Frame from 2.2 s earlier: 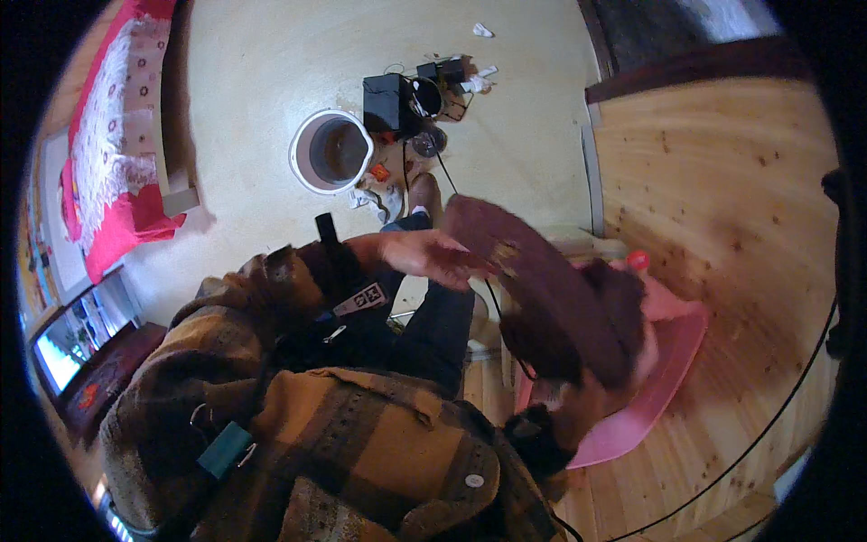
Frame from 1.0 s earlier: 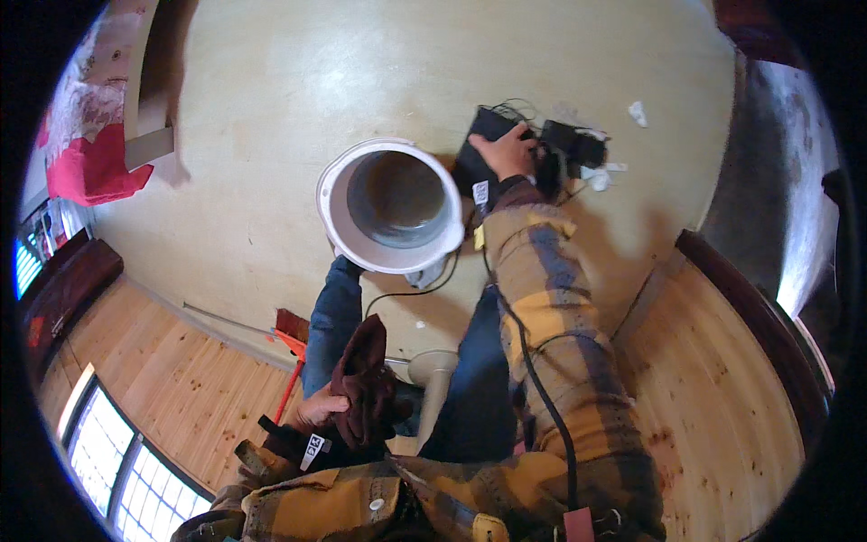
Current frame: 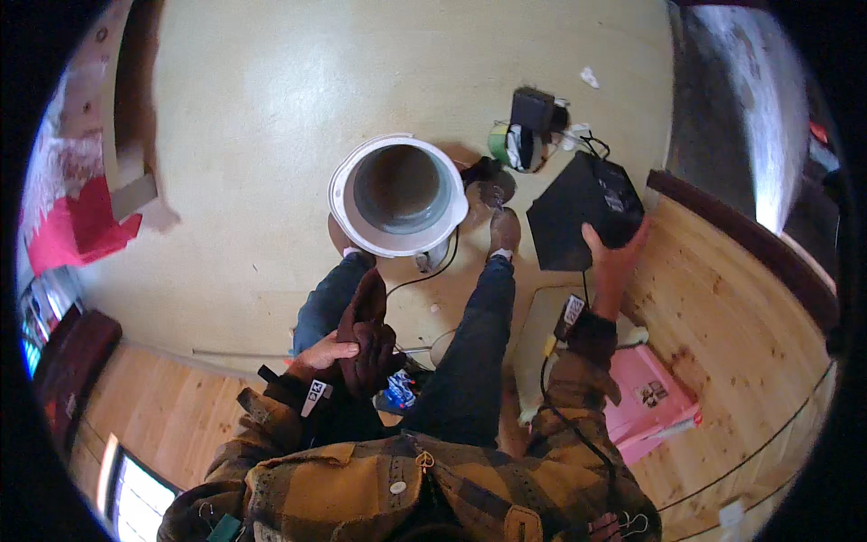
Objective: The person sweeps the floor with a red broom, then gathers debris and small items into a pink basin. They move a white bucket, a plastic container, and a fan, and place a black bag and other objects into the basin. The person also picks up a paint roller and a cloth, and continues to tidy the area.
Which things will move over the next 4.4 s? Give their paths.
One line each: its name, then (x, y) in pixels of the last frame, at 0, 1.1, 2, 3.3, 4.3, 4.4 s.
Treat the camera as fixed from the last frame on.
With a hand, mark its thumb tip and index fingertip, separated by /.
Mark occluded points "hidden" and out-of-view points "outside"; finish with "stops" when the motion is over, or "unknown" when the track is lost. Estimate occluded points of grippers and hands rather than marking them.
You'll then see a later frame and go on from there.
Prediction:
maroon cloth: (366, 335) (427, 365) (473, 382) (419, 406) (407, 338) (401, 307)
black electronic box with cables: (583, 213) outside hidden (594, 447) (614, 460) (614, 460)
left hand: (351, 348)/(372, 330) (421, 367)/(441, 335) (477, 392)/(489, 359) (437, 428)/(425, 363) (428, 355)/(422, 258) (417, 321)/(414, 234)
right hand: (589, 227)/(646, 214) outside unknown

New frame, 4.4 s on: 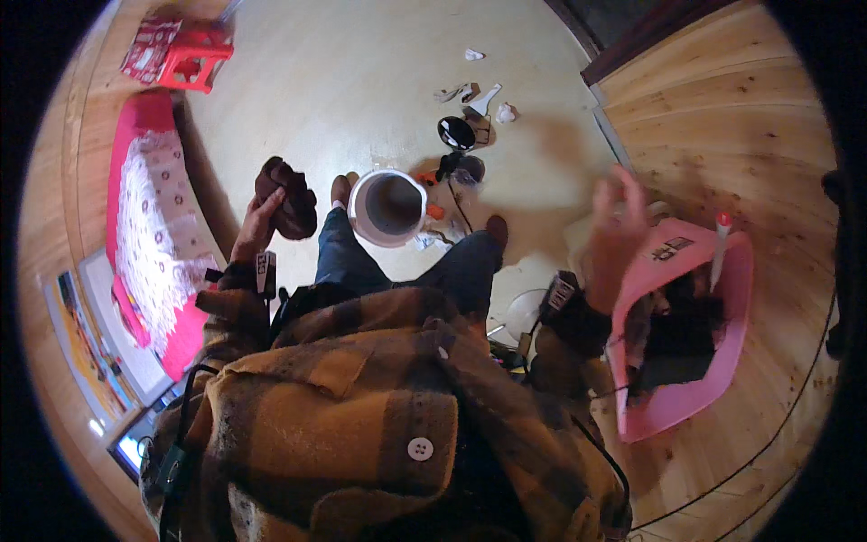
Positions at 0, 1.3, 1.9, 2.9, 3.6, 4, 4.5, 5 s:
maroon cloth: (287, 199) (331, 226) (384, 209) (611, 226) (607, 223) (609, 239) (641, 275) (649, 277)
pink plastic bin: (680, 325) (680, 325) (680, 325) (656, 310) (653, 316) (655, 336) (657, 331) (657, 322)
left hand: (277, 193)/(288, 181) (321, 224)/(332, 236) (384, 201)/(393, 213) (626, 221)/(621, 229) (625, 220)/(625, 225) (623, 236)/(620, 237) (654, 272)/(647, 265) (659, 278)/(657, 266)
right hand: (606, 189)/(619, 173) (525, 158)/(543, 146) (613, 242)/(623, 239) (586, 260)/(610, 256) (562, 326)/(563, 323) (584, 448)/(584, 447) (645, 414)/(638, 422) (651, 415)/(641, 420)

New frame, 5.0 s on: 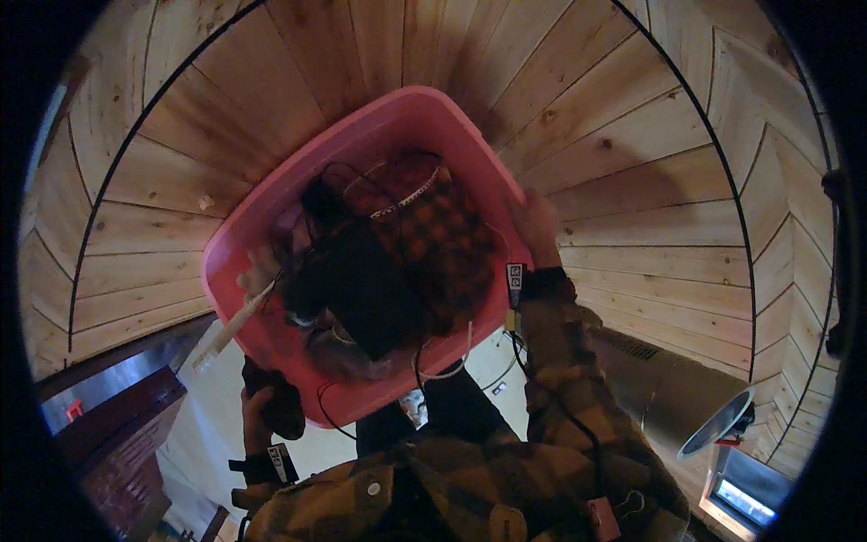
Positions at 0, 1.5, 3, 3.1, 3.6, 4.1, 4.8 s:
maroon cloth: (276, 397) (299, 398) (363, 433) (362, 433) (362, 440) (366, 430) (358, 427)
pink plastic bin: (368, 255) (284, 420) stops
green and yellow can: (306, 425) (306, 425) (306, 425) (306, 425) (309, 419) (284, 409) (286, 293)
left hand: (268, 393)/(270, 375) (284, 395)/(291, 372) (359, 432)/(362, 429) (358, 432)/(362, 429) (357, 439)/(361, 438) (362, 428)/(366, 427) (355, 426)/(356, 422)
right hand: (505, 196)/(524, 198) (425, 207)/(433, 183) (321, 406)/(321, 394) (319, 406)/(321, 396) (319, 403)/(320, 402) (299, 395)/(296, 386) (298, 287)/(306, 273)

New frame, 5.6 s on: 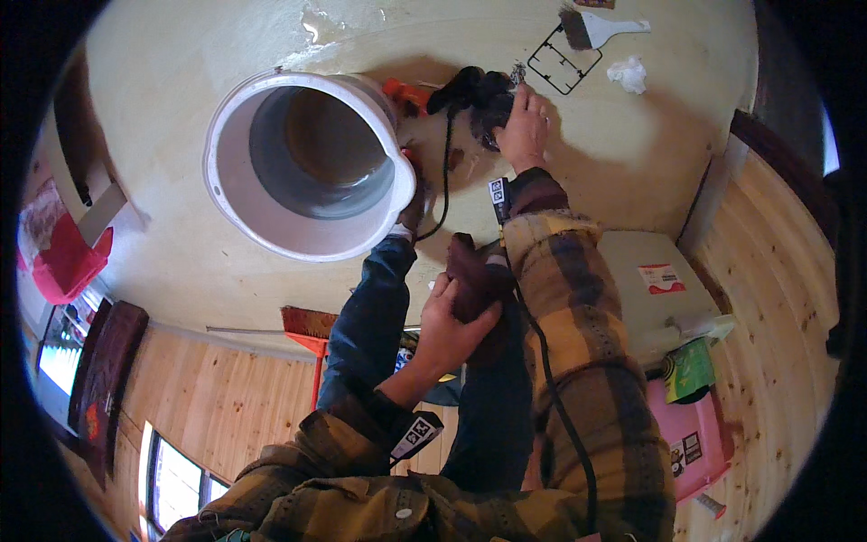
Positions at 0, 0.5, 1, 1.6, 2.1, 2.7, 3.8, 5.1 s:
maroon cloth: (475, 285) (479, 286) (483, 288) (492, 285) (509, 277) (485, 268) (512, 286) (501, 270)
plastic-wrapped black disc: (493, 122) (524, 173) (642, 366) (697, 426) (700, 400) stops
small black rag: (463, 89) (463, 89) (463, 89) (463, 89) (463, 89) (463, 95) (654, 426) hidden
left hand: (497, 309)/(483, 281) (498, 306)/(488, 280) (504, 298)/(490, 270) (506, 293)/(497, 264) (526, 306)/(515, 277) (507, 295)/(493, 269) (521, 310)/(510, 279) (521, 319)/(502, 291)
right hand: (496, 127)/(522, 88) (524, 179)/(538, 167) (622, 387)/(647, 379) (699, 428)/(703, 437) (705, 389)/(730, 408) (493, 112)/(497, 105) (640, 450)/(655, 431) (511, 82)/(524, 78)

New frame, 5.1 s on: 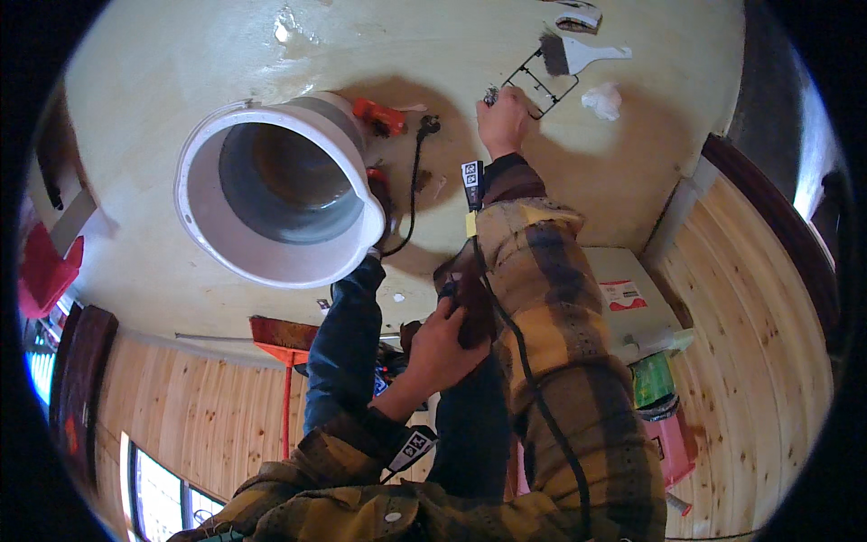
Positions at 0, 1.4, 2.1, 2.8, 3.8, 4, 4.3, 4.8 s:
maroon cloth: (467, 295) (476, 314) (477, 308) (475, 300) (434, 357) (427, 367) (446, 358) (472, 309)
small metal chain: (490, 96) (544, 133) hidden hidden hidden hidden hidden hidden
black plastic frame: (540, 81) (540, 81) (532, 81) (524, 83) outside hidden hidden hidden
dirty gray work gloves: (576, 15) (576, 15) (576, 15) (576, 15) (576, 15) (576, 15) (576, 15) (553, 5)
left hand: (486, 342)/(468, 315) (490, 346)/(473, 320) (491, 343)/(475, 316) (490, 339)/(472, 306) (450, 369)/(449, 332) (441, 373)/(439, 329) (453, 362)/(456, 309) (449, 308)/(454, 265)
right hand: (484, 102)/(498, 98) (541, 134)/(532, 117) (531, 117)/(538, 126) (530, 115)/(541, 121) outside outside (700, 464)/(714, 452) (575, 32)/(572, 15)

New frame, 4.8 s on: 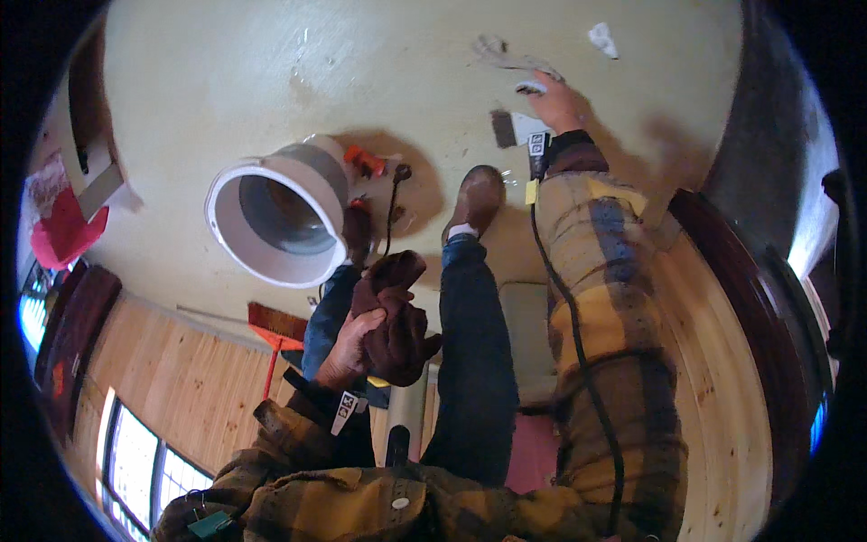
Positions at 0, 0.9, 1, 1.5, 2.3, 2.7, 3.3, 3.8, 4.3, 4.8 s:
maroon cloth: (396, 318) (378, 344) (372, 337) (394, 311) (381, 299) (533, 346) (667, 388) (669, 391) (666, 381) (536, 467)
dirty gray work gloves: (522, 68) (587, 534) (537, 521) hidden hidden hidden hidden hidden hidden hidden
white paintbrush: (516, 127) (516, 127) (516, 127) (516, 127) (570, 140) (636, 314) (713, 429) (720, 427) (716, 415) (633, 427)
left hand: (375, 315)/(392, 286) (383, 345)/(400, 327) (376, 330)/(391, 315) (397, 313)/(402, 293) (388, 286)/(382, 262) (542, 423)/(502, 317) unknown
right hand: (538, 94)/(539, 76) outside outside (593, 171)/(591, 154) (529, 177)/(535, 178) (583, 343)/(578, 333) (670, 428)/(688, 389) (693, 424)/(690, 385) (707, 399)/(695, 380) (570, 474)/(575, 443)

